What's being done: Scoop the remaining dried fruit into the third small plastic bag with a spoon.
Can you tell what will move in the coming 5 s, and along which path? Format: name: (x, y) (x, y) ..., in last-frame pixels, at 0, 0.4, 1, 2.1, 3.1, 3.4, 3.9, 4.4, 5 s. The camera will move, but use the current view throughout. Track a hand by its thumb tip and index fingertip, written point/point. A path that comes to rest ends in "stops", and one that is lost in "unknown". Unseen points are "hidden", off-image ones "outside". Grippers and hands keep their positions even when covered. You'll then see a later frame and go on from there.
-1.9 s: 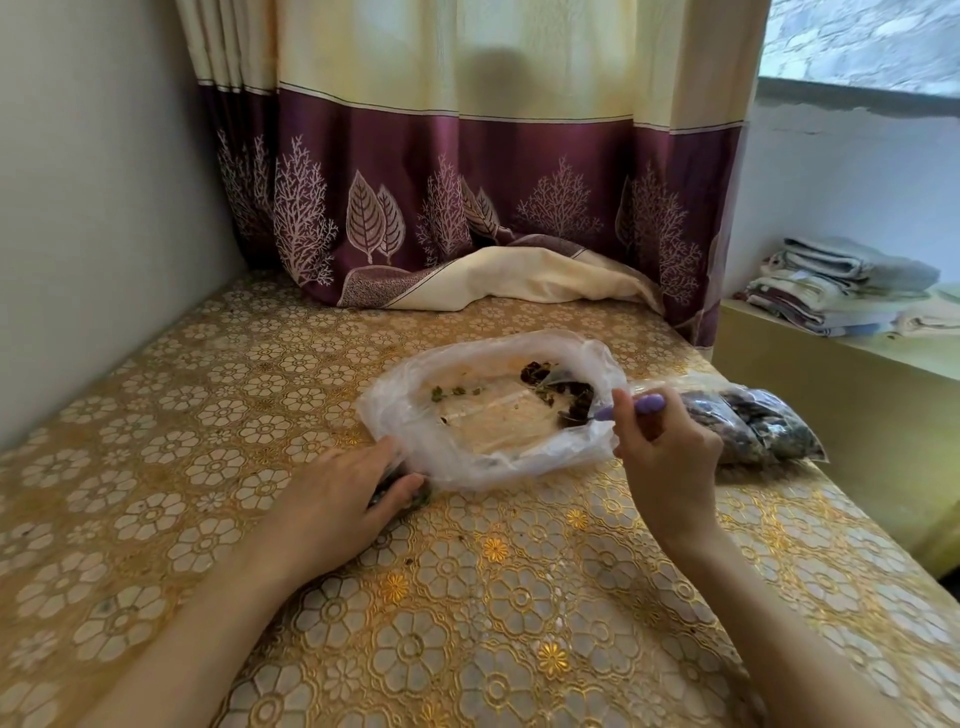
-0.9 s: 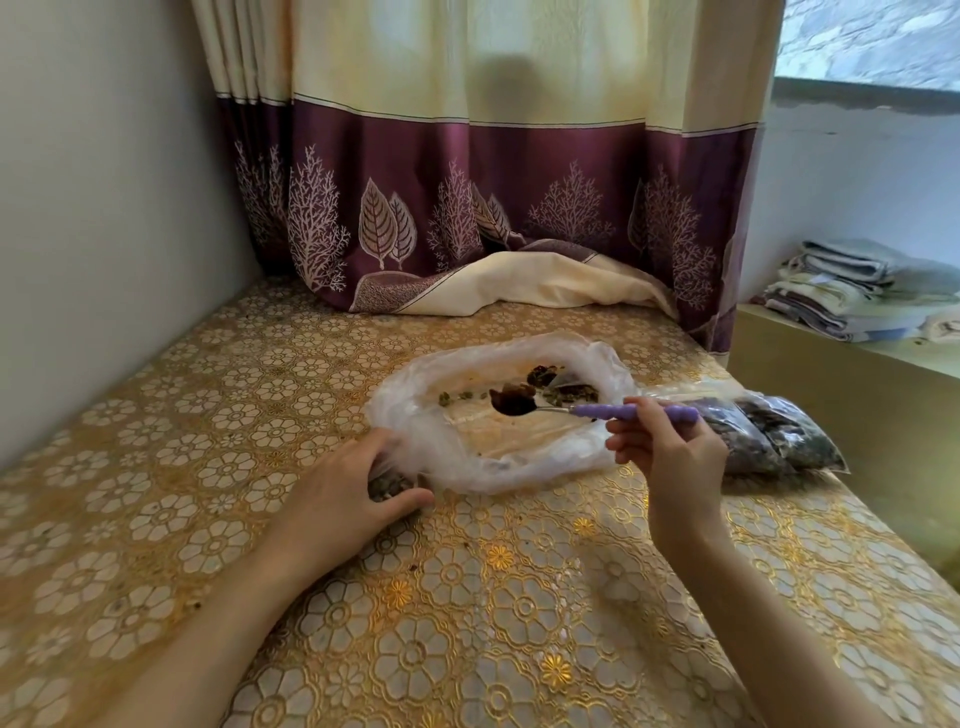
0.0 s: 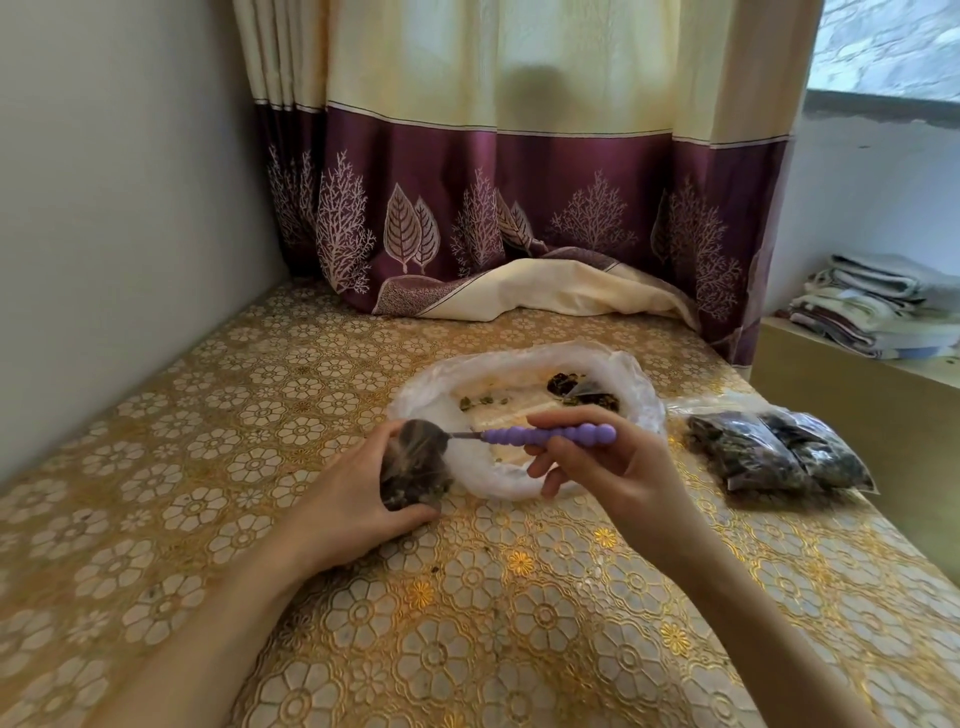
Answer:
metal spoon with purple handle: (507, 435) (579, 375) (604, 392) (613, 393) (524, 352) (489, 368) (626, 373) (656, 406) (655, 410)
small clear zip bag of dried fruit: (414, 467) (373, 432) (395, 445) (407, 449) (393, 438) (390, 439) (400, 452) (389, 428) (403, 445)
left hand: (446, 514)/(423, 425) (421, 444)/(390, 390) (432, 449)/(409, 419) (433, 460)/(413, 444) (425, 454)/(387, 422) (434, 457)/(387, 414) (416, 477)/(403, 415) (426, 477)/(408, 421) (440, 484)/(425, 414)
right hand: (553, 442)/(529, 420) (641, 377)/(615, 369) (637, 373)/(619, 389) (628, 387)/(624, 387) (569, 330)/(553, 342) (527, 364)/(510, 354) (675, 351)/(660, 364) (690, 391)/(669, 405) (684, 406)/(670, 410)

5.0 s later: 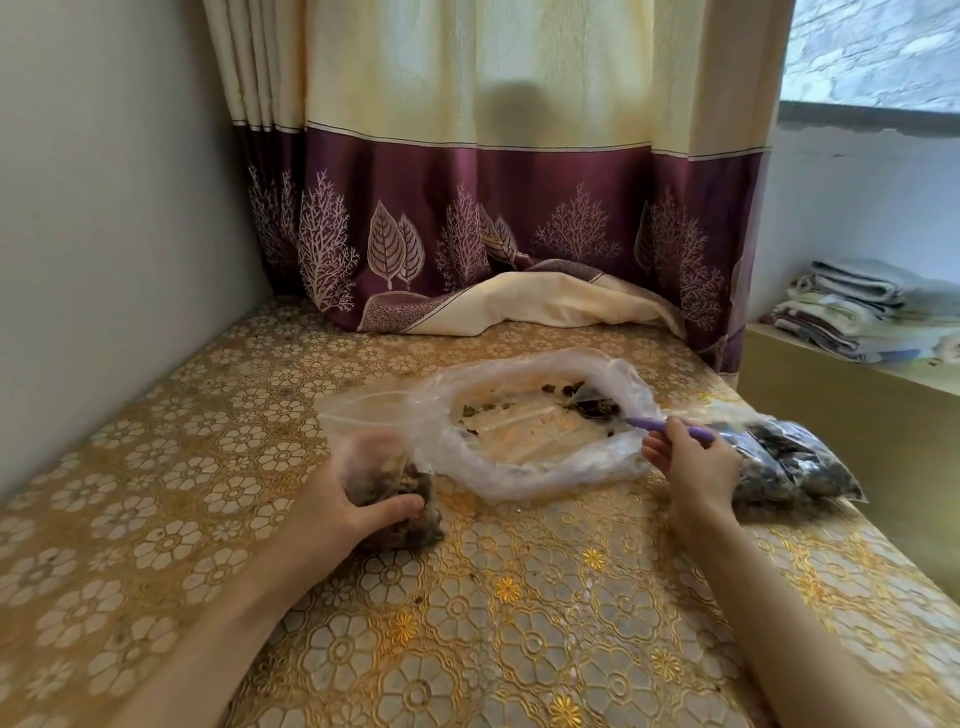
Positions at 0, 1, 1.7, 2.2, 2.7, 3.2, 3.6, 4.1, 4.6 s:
metal spoon with purple handle: (642, 423) (495, 370) (539, 393) (539, 418) (547, 414) (530, 396) (525, 440) (554, 516) (311, 479)
small clear zip bag of dried fruit: (384, 471) (380, 476) (381, 477) (391, 479) (414, 485) (368, 463) (203, 456) (185, 463) (120, 476)
left hand: (423, 510)/(407, 437) (420, 487)/(412, 450) (348, 485)/(389, 475) (363, 506)/(389, 496) (381, 500)/(380, 438) (380, 446)/(382, 425) (219, 415)/(240, 434) (200, 434)/(213, 432) (116, 457)/(150, 424)
right hand: (671, 419)/(657, 423) (551, 359)/(533, 355) (599, 397)/(584, 395) (591, 419)/(581, 421) (598, 422)/(586, 424) (582, 420)/(564, 418) (579, 423)/(551, 434) (551, 429)/(545, 460) (313, 491)/(310, 510)

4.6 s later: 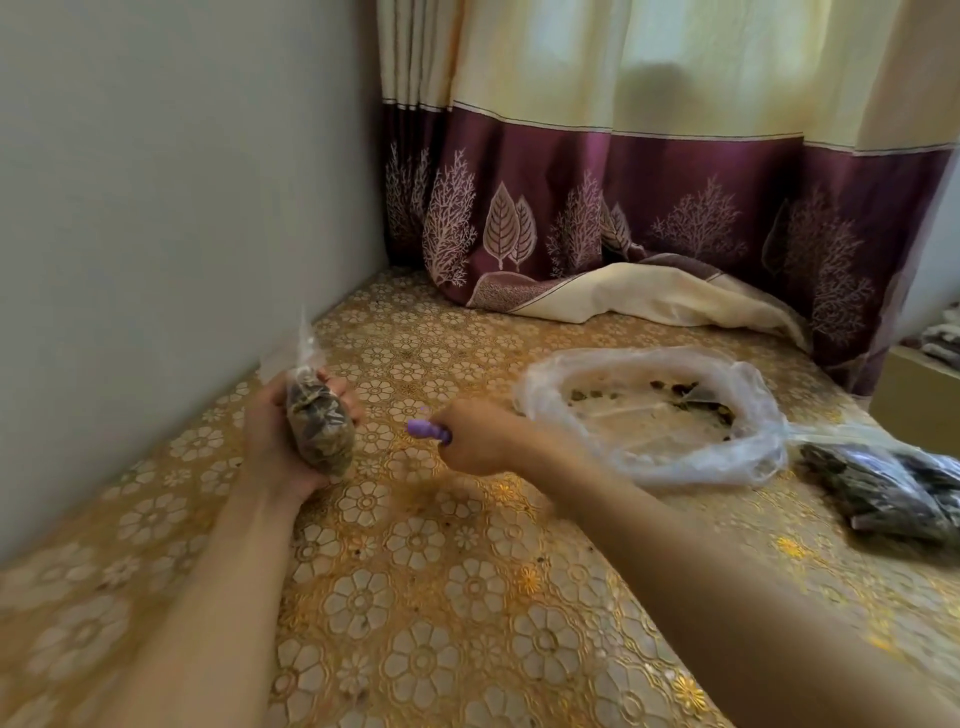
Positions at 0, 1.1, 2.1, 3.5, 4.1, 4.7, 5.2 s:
metal spoon with purple handle: (441, 434) (560, 514) (635, 373) (739, 428) (760, 513) (752, 474) (749, 474)
small clear zip bag of dried fruit: (314, 402) (362, 406) (405, 416) (551, 467) (569, 513) (577, 523) (542, 431)
large white plastic bag with rolled rim: (650, 416) (650, 416) (650, 416) (602, 452) stops
left hand: (321, 385)/(325, 364) (373, 383)/(375, 389) (421, 383)/(427, 390) (572, 418)/(578, 442) (585, 450)/(602, 491) (596, 460)/(612, 501) (544, 387)/(557, 411)
right hand: (442, 445)/(438, 461) (529, 500)/(525, 511) (637, 371)/(645, 394) (801, 354)/(724, 411) (767, 488)/(758, 513) (732, 458)/(725, 460) (754, 468)/(747, 461)

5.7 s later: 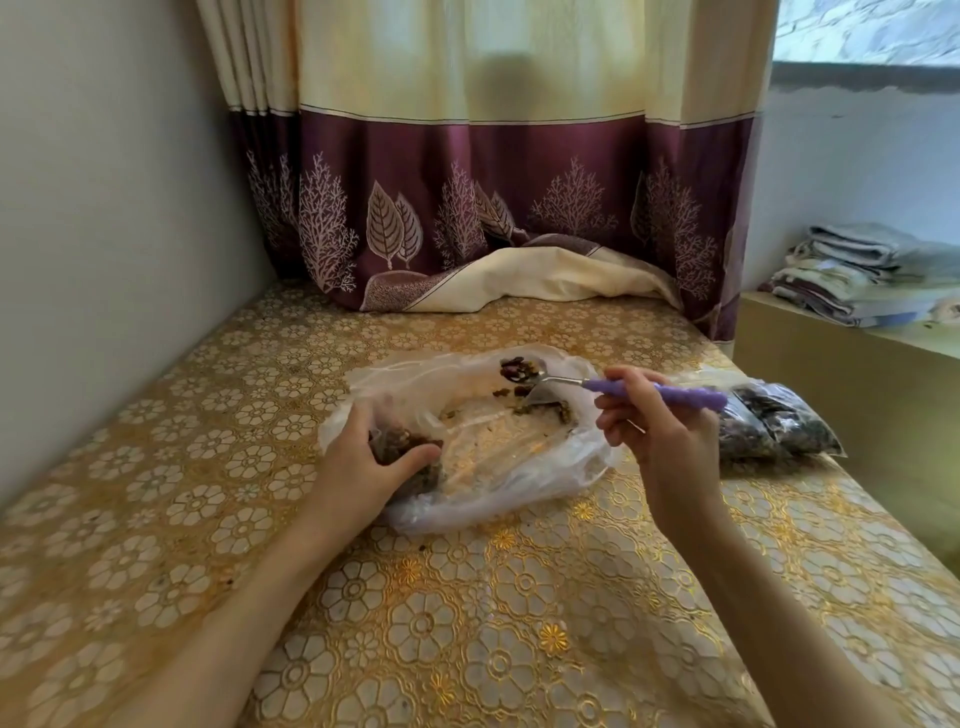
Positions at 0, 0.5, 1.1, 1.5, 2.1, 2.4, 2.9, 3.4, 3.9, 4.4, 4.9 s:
metal spoon with purple handle: (607, 386) (516, 345) (455, 280) (562, 347) (561, 394) (566, 402) (581, 406) (575, 345) (495, 340) (432, 327) (547, 288)
small clear zip bag of dried fruit: (402, 440) (406, 444) (405, 439) (385, 423) (397, 435) (397, 435) (397, 435) (394, 428) (396, 429) (393, 426) (389, 415)
left hand: (441, 445)/(403, 406) (438, 452)/(395, 427) (442, 449)/(411, 401) (419, 431)/(380, 394) (427, 444)/(389, 428) (426, 445)/(390, 423) (431, 456)/(395, 426) (417, 448)/(392, 388) (419, 453)/(387, 409) (428, 450)/(391, 400) (419, 439)/(386, 398)
right hand: (625, 375)/(602, 378) (538, 312)/(517, 341) (441, 211)/(446, 268) (575, 320)/(556, 347) (565, 372)/(549, 396) (570, 380)/(567, 398) (589, 396)/(581, 398) (594, 330)/(575, 337) (501, 309)/(489, 333) (401, 271)/(421, 315) (568, 243)/(551, 275)

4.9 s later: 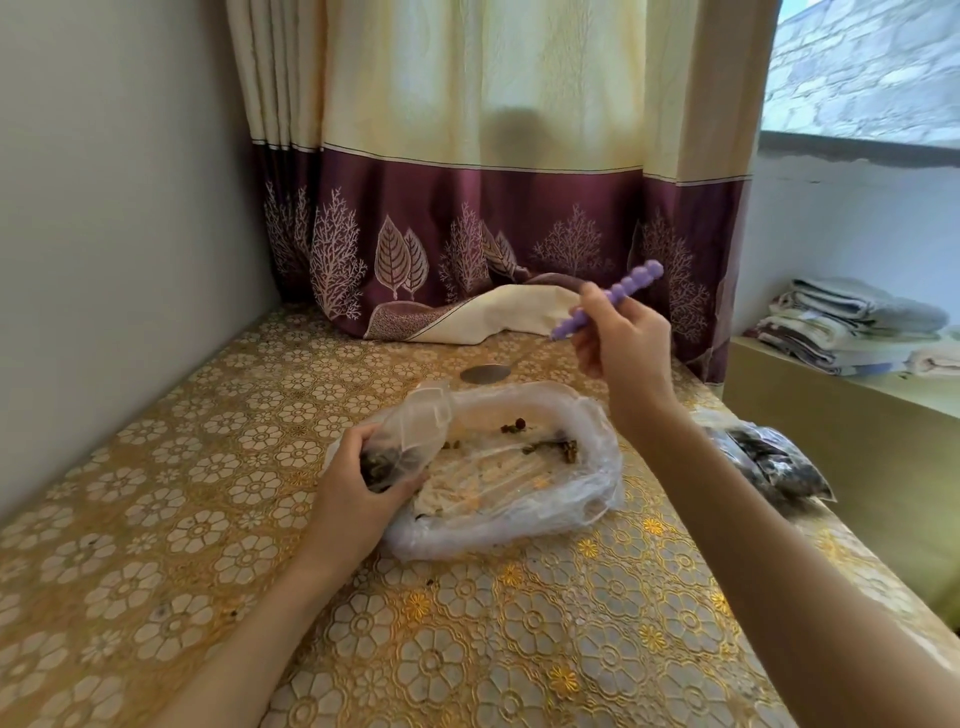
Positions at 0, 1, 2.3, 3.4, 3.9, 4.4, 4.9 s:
metal spoon with purple handle: (564, 330) (598, 444) (577, 439) (595, 442) (598, 452) (582, 402) (502, 384)
small clear zip bag of dried fruit: (402, 446) (418, 457) (421, 459) (421, 457) (418, 456) (408, 452) (406, 452)
left hand: (430, 471)/(400, 429) (443, 480)/(413, 439) (446, 483)/(413, 438) (443, 482)/(412, 438) (442, 480)/(411, 439) (435, 479)/(404, 443) (435, 479)/(403, 454)
right hand: (584, 289)/(569, 319) (601, 429)/(598, 440) (583, 438)/(583, 430) (600, 439)/(596, 435) (602, 449)/(598, 443) (596, 391)/(584, 391) (515, 380)/(501, 385)

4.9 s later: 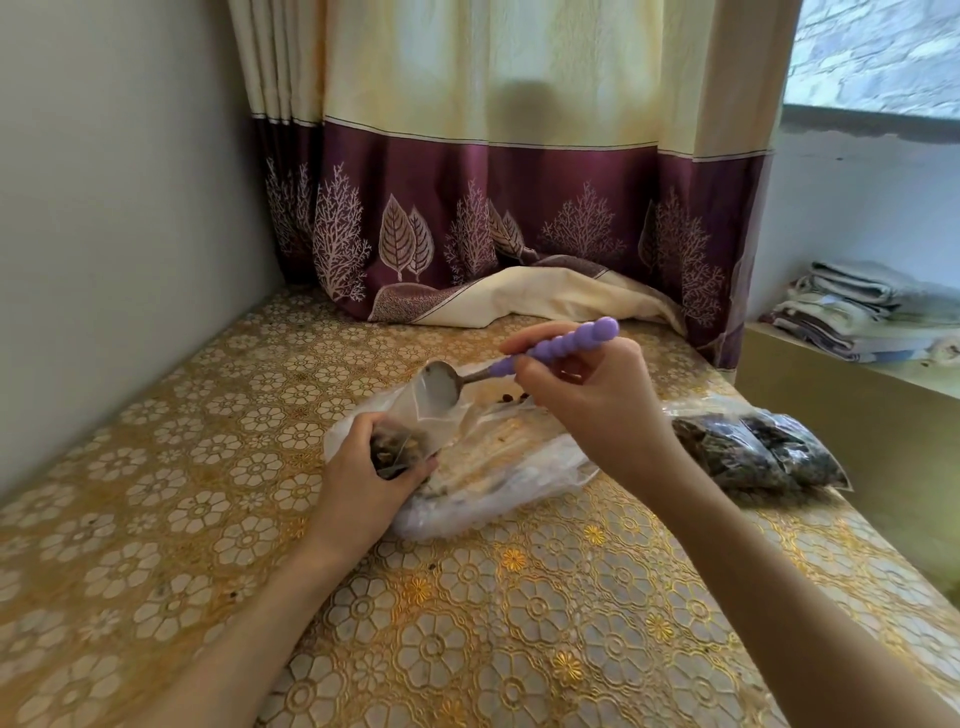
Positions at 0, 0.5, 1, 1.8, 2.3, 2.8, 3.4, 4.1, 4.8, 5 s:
metal spoon with purple handle: (507, 365) (559, 389) (575, 404) (596, 413) (595, 416) (554, 346) (496, 366) (529, 400) (477, 433) (467, 440)
small clear zip bag of dried fruit: (408, 435) (413, 438) (417, 435) (415, 438) (414, 439) (408, 431) (400, 433) (320, 390) (332, 399) (339, 404)
left hand: (438, 463)/(405, 437) (440, 466)/(408, 438) (442, 463)/(411, 432) (441, 464)/(407, 425) (440, 463)/(406, 424) (435, 457)/(400, 417) (436, 457)/(398, 420) (367, 406)/(328, 381) (370, 413)/(330, 387) (374, 421)/(336, 391)
right hand: (520, 361)/(506, 365) (572, 379)/(548, 391) (588, 394)/(567, 406) (605, 407)/(597, 406) (604, 410)/(596, 409) (575, 338)/(557, 340) (513, 368)/(491, 358) (539, 386)/(522, 393) (490, 416)/(472, 425) (479, 426)/(463, 435)

